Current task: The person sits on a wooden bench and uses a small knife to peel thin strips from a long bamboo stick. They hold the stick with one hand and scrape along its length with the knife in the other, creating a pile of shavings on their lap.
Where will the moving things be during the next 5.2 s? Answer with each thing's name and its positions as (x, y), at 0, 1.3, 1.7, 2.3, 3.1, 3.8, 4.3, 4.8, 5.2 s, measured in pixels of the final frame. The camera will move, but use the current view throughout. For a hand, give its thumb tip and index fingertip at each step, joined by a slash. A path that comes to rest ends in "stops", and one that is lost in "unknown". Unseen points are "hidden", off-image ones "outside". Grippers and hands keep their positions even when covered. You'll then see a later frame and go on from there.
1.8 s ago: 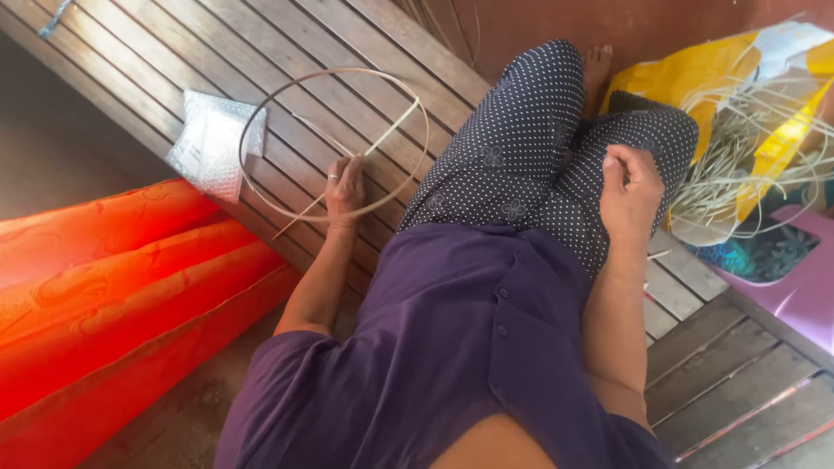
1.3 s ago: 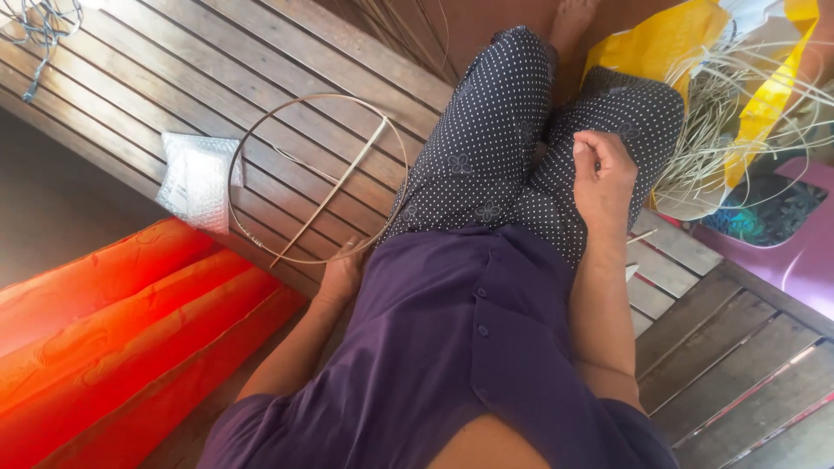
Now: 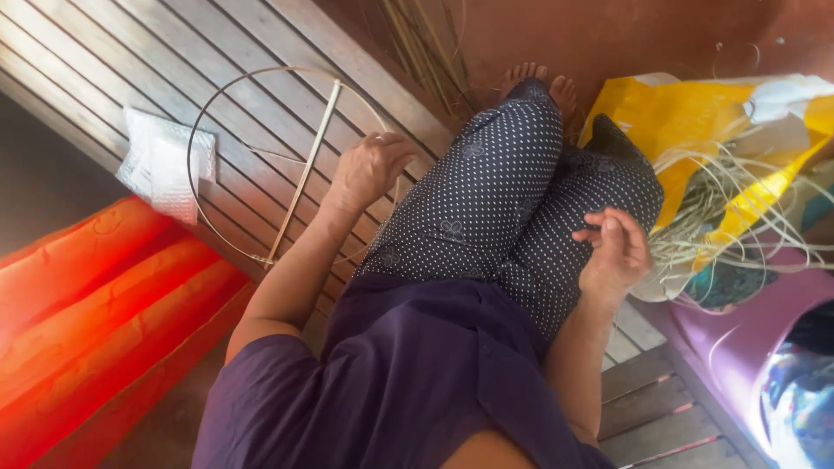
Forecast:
long bamboo stick: hidden outside outside outside (607, 165) (570, 191) (575, 191) (557, 168) (498, 90)
left hand: (413, 158)/(417, 152) (401, 44)/(396, 57) (384, 14)/(385, 20) outside (595, 295)/(608, 282) (541, 209)/(559, 169) (540, 126)/(549, 106) (473, 50)/(486, 45) (402, 6)/(408, 9)

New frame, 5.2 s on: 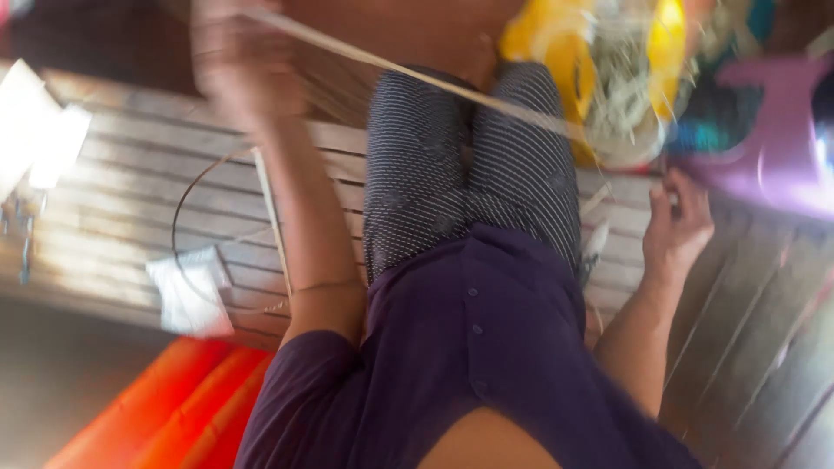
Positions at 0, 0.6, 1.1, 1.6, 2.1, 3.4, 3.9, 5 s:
long bamboo stick: (378, 63) (332, 45) (275, 24) (403, 25) (431, 91) (434, 133) (417, 135) (467, 146)
small knife with dark handle: (590, 258) (590, 258) (597, 251) (634, 241) (488, 153) (476, 146) stops
right hand: (659, 188)/(666, 175) (613, 250)/(616, 250) (600, 247)/(613, 239) (643, 218)/(643, 207) (475, 131)/(470, 126) (482, 111)/(469, 142) (485, 112)/(461, 129) (481, 132)/(461, 152)

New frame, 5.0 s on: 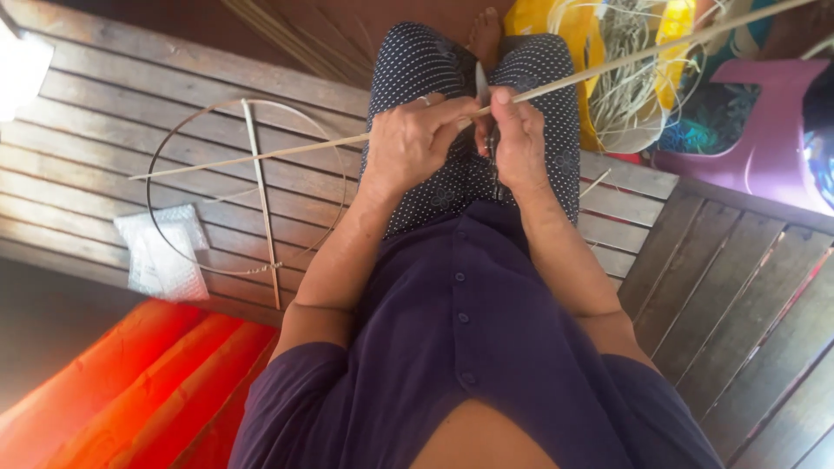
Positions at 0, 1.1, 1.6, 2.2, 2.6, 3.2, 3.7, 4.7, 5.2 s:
long bamboo stick: (476, 112) (496, 133) (402, 76) (442, 110) (449, 143) (455, 172) (451, 197) (479, 228) (473, 235)
small knife with dark handle: (487, 115) (613, 134) (666, 283) (662, 415) (652, 226) (619, 121) (564, 144) (601, 198) (600, 215)
shorter bamboo stick piece: hidden hidden (799, 211) (709, 198) stops
left hand: (462, 115)/(475, 102) (452, 135)/(448, 128) (410, 75)/(408, 78) (456, 108)/(458, 101) (451, 149)/(457, 137) (446, 183)/(449, 171) (492, 182)/(508, 163) (536, 212)/(592, 182) (539, 219)/(594, 183)
right hand: (498, 92)/(473, 115) (609, 125)/(605, 128) (645, 255)/(641, 262) (604, 349)/(616, 371) (655, 206)/(645, 220) (622, 104)/(614, 98) (537, 141)/(538, 143) (549, 201)/(568, 195) (559, 206)/(573, 206)

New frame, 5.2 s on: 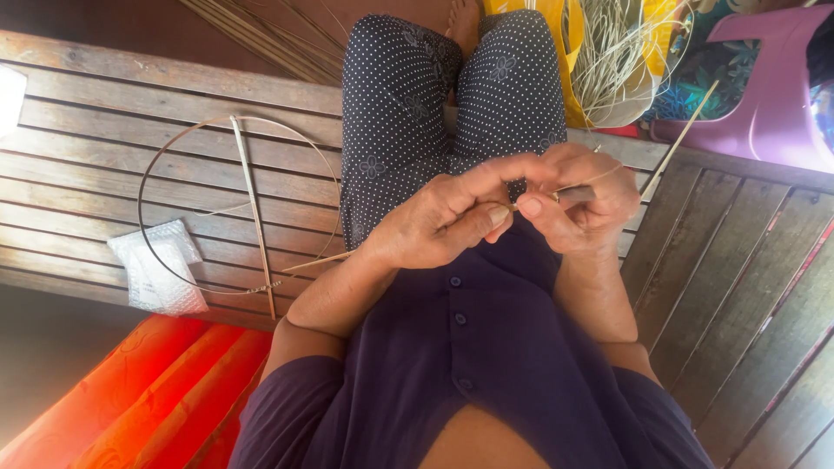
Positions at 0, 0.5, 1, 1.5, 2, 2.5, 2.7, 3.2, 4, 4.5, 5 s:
long bamboo stick: (430, 231) (423, 234) (438, 223) (455, 213) (466, 213) (493, 196) (509, 190) (524, 173) (565, 145) (586, 106) (579, 98)
small knife with dark handle: (568, 197) (567, 204) (577, 178) (605, 180) (563, 193) (567, 178) (546, 182) (563, 160) (562, 150) (498, 171) (506, 165)
left hand: (500, 208)/(550, 164) (500, 212)/(544, 186) (509, 201)/(540, 163) (498, 203)/(530, 179) (501, 203)/(527, 185) (485, 198)/(507, 183) (496, 196)/(517, 178) (462, 199)/(480, 186) (453, 200)/(468, 189) (468, 188)/(482, 177) (465, 195)/(477, 178)
right hand: (523, 190)/(539, 189) (519, 193)/(550, 201) (510, 199)/(543, 185) (584, 187)/(577, 169) (517, 193)/(534, 184) (519, 187)/(529, 178) (512, 184)/(510, 184) (538, 163)/(526, 172) (539, 151)/(531, 167) (476, 178)/(493, 188) (479, 175)/(502, 185)

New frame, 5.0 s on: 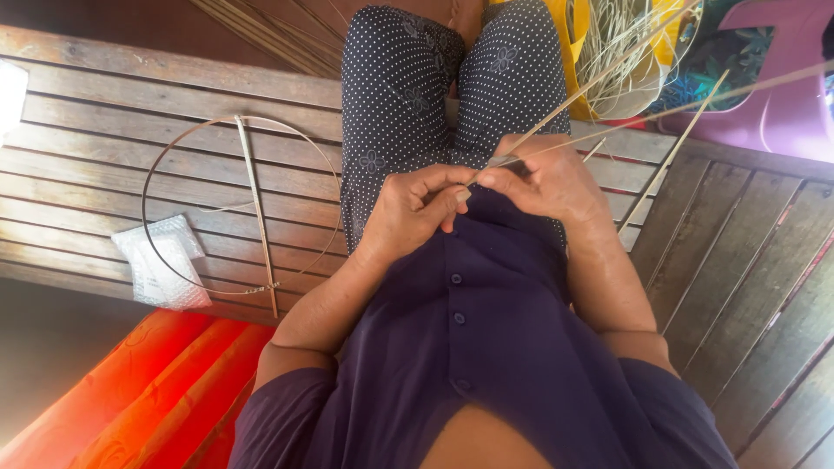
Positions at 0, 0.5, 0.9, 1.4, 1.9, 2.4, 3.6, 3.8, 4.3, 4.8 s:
long bamboo stick: (580, 92) (593, 102) (573, 89) (374, 34) (267, 5) (85, 163) (348, 61) (409, 61) (494, 77) (505, 99)
small knife with dark handle: (506, 162) (542, 150) (520, 150) (483, 178) (627, 241) (498, 131) (444, 177) (465, 163) (461, 164) (477, 163)
thin bamboo strip: hidden hidden hidden (593, 96) (702, 180) (526, 66) (302, 142) stops
left hand: (463, 192)/(476, 174) (460, 202)/(469, 186) (456, 193)/(465, 178) (370, 116)/(380, 105) (276, 77)/(288, 77) (124, 202)/(134, 194) (329, 143)/(331, 135) (368, 149)/(373, 139) (422, 153)/(427, 143) (439, 152)/(442, 144)
right hand: (477, 171)/(501, 182) (508, 159)/(515, 165) (482, 153)/(500, 165) (459, 182)/(494, 200) (594, 230)/(618, 261) (477, 149)/(531, 155) (431, 159)/(415, 149) (457, 154)/(452, 150) (452, 150)/(431, 120) (471, 149)/(456, 123)

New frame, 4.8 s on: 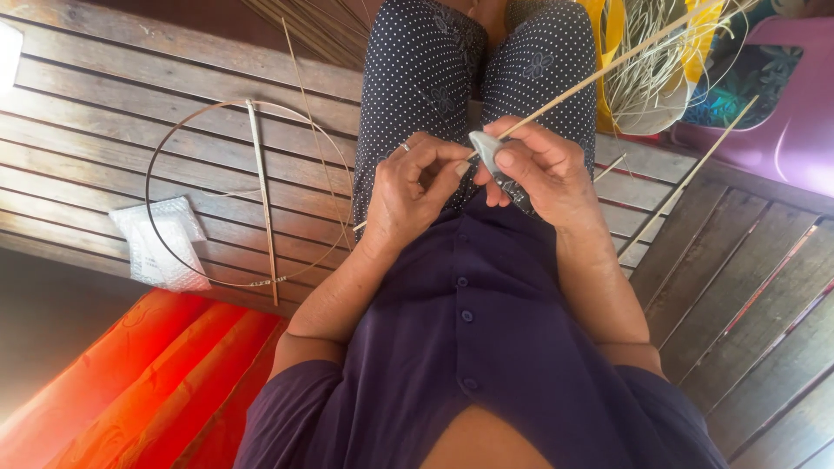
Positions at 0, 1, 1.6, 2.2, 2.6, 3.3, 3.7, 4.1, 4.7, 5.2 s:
long bamboo stick: (541, 111) (560, 93) (555, 91) (586, 104) (594, 101) (583, 107) (566, 96) (574, 111) (561, 125) (530, 136)
small knife with dark handle: (502, 173) (514, 179) (506, 181) (504, 186) (520, 181) (520, 186) (481, 194) (530, 176) (597, 147) (676, 93)
left hand: (464, 160)/(468, 152) (476, 165)/(484, 164) (466, 166)/(476, 156) (484, 178)/(487, 168) (462, 188)/(471, 174) (439, 206)/(443, 194) (448, 198)/(458, 196) (440, 210)/(451, 205) (423, 224)/(429, 220) (373, 232)/(380, 228)
right hand: (497, 158)/(483, 129) (505, 165)/(489, 136) (496, 164)/(481, 138) (501, 179)/(487, 152) (513, 168)/(498, 149) (513, 173)/(495, 148) (483, 192)/(464, 174) (526, 164)/(508, 151) (596, 121)/(580, 133) (685, 54)/(672, 62)

